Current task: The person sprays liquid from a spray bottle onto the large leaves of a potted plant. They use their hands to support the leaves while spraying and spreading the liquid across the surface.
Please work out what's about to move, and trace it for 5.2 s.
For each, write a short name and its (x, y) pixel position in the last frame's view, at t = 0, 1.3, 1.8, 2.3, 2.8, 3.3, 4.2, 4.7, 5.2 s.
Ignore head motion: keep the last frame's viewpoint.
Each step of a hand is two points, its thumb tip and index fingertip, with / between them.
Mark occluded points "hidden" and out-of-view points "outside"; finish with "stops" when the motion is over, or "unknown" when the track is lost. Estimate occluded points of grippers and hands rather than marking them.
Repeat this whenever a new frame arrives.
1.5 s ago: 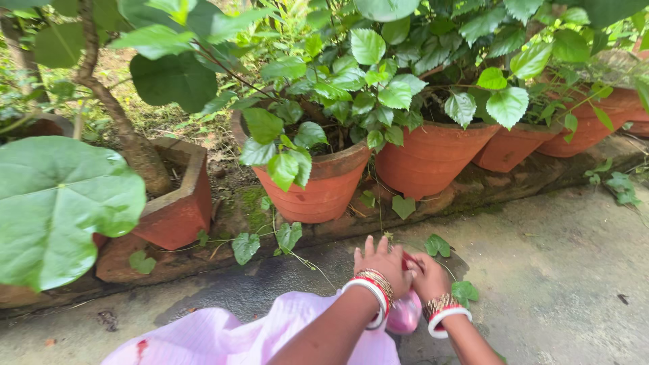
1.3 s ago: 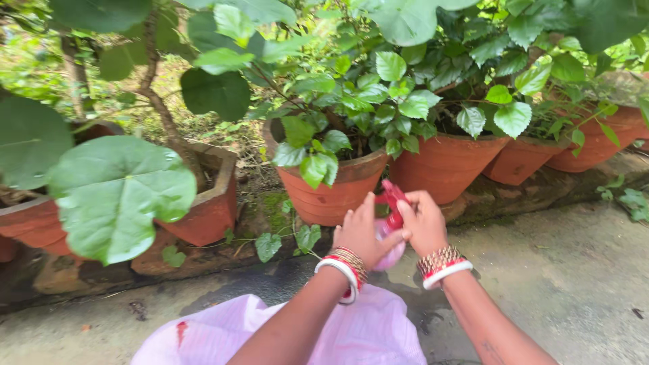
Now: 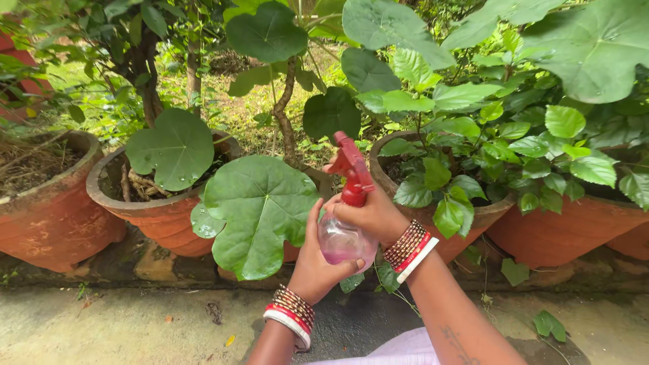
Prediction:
clear pink spray bottle with red trigger: (349, 213) (294, 234) (290, 232) (278, 237) (294, 232) (295, 234) (297, 247) (303, 234) (301, 239)
large lobed green leaf: (262, 210) (202, 175) (184, 178) (225, 189) (230, 186) (223, 187) (233, 188) stops
left hand: (361, 263)/(320, 198) (229, 208)/(231, 204) (137, 216)/(131, 212) (223, 208)/(199, 206) (241, 203)/(235, 195) (234, 204)/(231, 200) (238, 207)/(224, 208) stops
right hand: (330, 210)/(340, 139) (279, 234)/(263, 190) (271, 231)/(261, 187) (260, 238)/(248, 193) (276, 234)/(262, 194) (277, 235)/(263, 202) (280, 252)/(260, 220) (281, 230)/(277, 203) (279, 233)/(273, 211)

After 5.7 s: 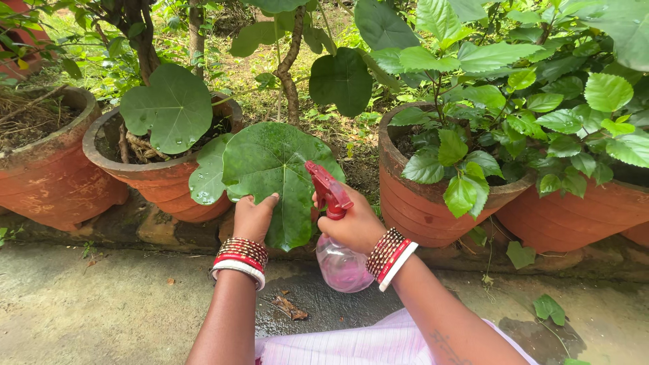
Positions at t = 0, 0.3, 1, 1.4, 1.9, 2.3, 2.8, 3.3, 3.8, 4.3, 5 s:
clear pink spray bottle with red trigger: (339, 231) (337, 230) (337, 233) (339, 233) (322, 231) (275, 246) (265, 252) (266, 256) (281, 257) (286, 260) (296, 263)
large lobed green leaf: (280, 176) (280, 176) (284, 177) (278, 178) (243, 186) (243, 186) (243, 186) (283, 183) (244, 187) (285, 187) (291, 187)
left hand: (276, 194)/(256, 194) (275, 194)/(262, 192) (281, 196)/(277, 194) (272, 194)/(223, 181) (333, 245)/(298, 186) (285, 234)/(251, 189) (279, 241)/(244, 197) (280, 241)/(252, 200) (294, 246)/(262, 199) (298, 252)/(274, 205) (309, 250)/(292, 211)
right hand: (321, 222)/(314, 198) (320, 226)/(310, 195) (320, 225)/(310, 201) (320, 223)/(314, 192) (294, 207)/(301, 176) (266, 250)/(269, 194) (300, 193)/(305, 190) (327, 178)/(319, 179) (307, 186)/(295, 185) (319, 199)/(311, 199) (318, 201)/(311, 200)

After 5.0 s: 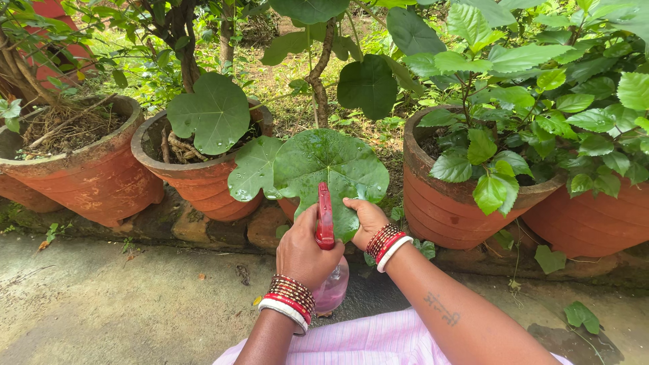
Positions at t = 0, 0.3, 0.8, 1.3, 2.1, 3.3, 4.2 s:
clear pink spray bottle with red trigger: (326, 253) (324, 251) (325, 249) (313, 241) (364, 204) (378, 217) (366, 215)
large lobed green leaf: (329, 177) (331, 177) (330, 175) (329, 162) stops
left hand: (339, 241)/(322, 204) (337, 239)/(326, 219) (338, 237)/(326, 217) (324, 226)/(309, 199) (385, 227)/(350, 188) (392, 232)/(356, 207) (377, 224)/(347, 208)
right hand: (344, 198)/(336, 197) (346, 198)/(340, 198) (348, 198)/(341, 197) (329, 213)/(325, 221) (382, 186)/(363, 189) (369, 225)/(370, 163) (358, 213)/(381, 160)

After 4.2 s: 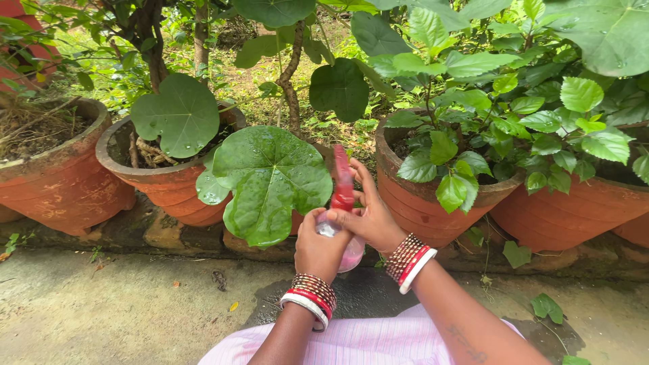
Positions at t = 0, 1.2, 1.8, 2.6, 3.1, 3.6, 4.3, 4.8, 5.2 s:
clear pink spray bottle with red trigger: (341, 218) (348, 238) (341, 245) (342, 242) (328, 238) (279, 241) (270, 250) (279, 252) (287, 251)
left hand: (352, 227)/(323, 212) (285, 217)/(286, 221) (293, 219)/(293, 222) (314, 221)/(321, 220) (342, 242)/(300, 197) (294, 222)/(260, 202) (284, 237)/(251, 202) (290, 241)/(265, 204) (298, 242)/(274, 205)
right hand: (332, 216)/(354, 163) (328, 224)/(320, 204) (320, 231)/(313, 214) (324, 227)/(319, 212) (300, 223)/(305, 199) (306, 221)/(301, 189) (325, 203)/(324, 202) (328, 188)/(327, 191) (328, 190)/(323, 185)

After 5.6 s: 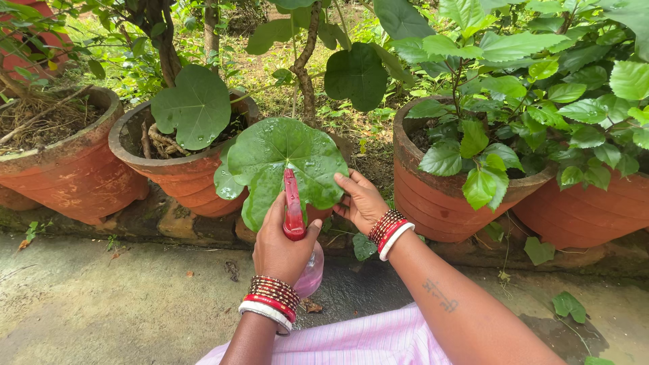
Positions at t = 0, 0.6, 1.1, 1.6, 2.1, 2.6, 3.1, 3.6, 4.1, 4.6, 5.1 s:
clear pink spray bottle with red trigger: (298, 239) (305, 241) (303, 241) (286, 236) (299, 237) (308, 239) (304, 236) (295, 226) (306, 212) (317, 210) (341, 227)
left hand: (319, 225)/(285, 191) (315, 234)/(297, 196) (314, 232)/(297, 197) (297, 224)/(273, 196) (310, 227)/(295, 201) (319, 231)/(306, 197) (315, 228)/(300, 196) (305, 207)/(280, 186) (288, 191)/(285, 180) (297, 206)/(309, 206) (321, 219)/(338, 220)
right hand: (339, 178)/(334, 173) (336, 196)/(332, 187) (337, 196)/(332, 188) (336, 195)/(332, 186) (338, 194)/(332, 187) (339, 191)/(334, 185) (343, 188)/(336, 183) (313, 239)/(308, 210) (312, 248)/(309, 200) (313, 237)/(321, 172) (320, 224)/(321, 176)

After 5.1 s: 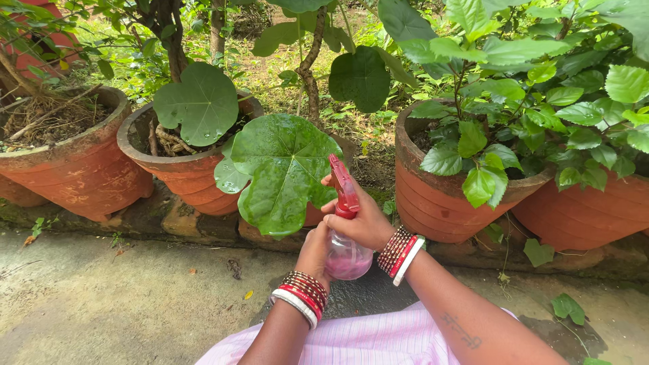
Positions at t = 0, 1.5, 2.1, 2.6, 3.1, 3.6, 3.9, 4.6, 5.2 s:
clear pink spray bottle with red trigger: (347, 225) (352, 241) (350, 227) (348, 228) (348, 232) (350, 231) (349, 234) (349, 239) (358, 235)
large lobed green leaf: (284, 168) (310, 169) (308, 169) (307, 170) (299, 167) (309, 167) (315, 177) (315, 178) (304, 175)
left hand: (327, 217)/(344, 218) (282, 205)/(281, 197) (279, 204)/(280, 195) (283, 205)/(282, 197) (286, 201)/(267, 181) (291, 188)/(282, 183) (303, 209)/(296, 207) (304, 213)/(297, 209) (302, 209)/(268, 197)
right hand: (327, 221)/(328, 174) (330, 228)/(322, 206) (330, 213)/(326, 190) (328, 217)/(323, 189) (328, 222)/(322, 193) (330, 222)/(323, 194) (328, 226)/(320, 196) (329, 228)/(319, 204) (338, 221)/(334, 195)

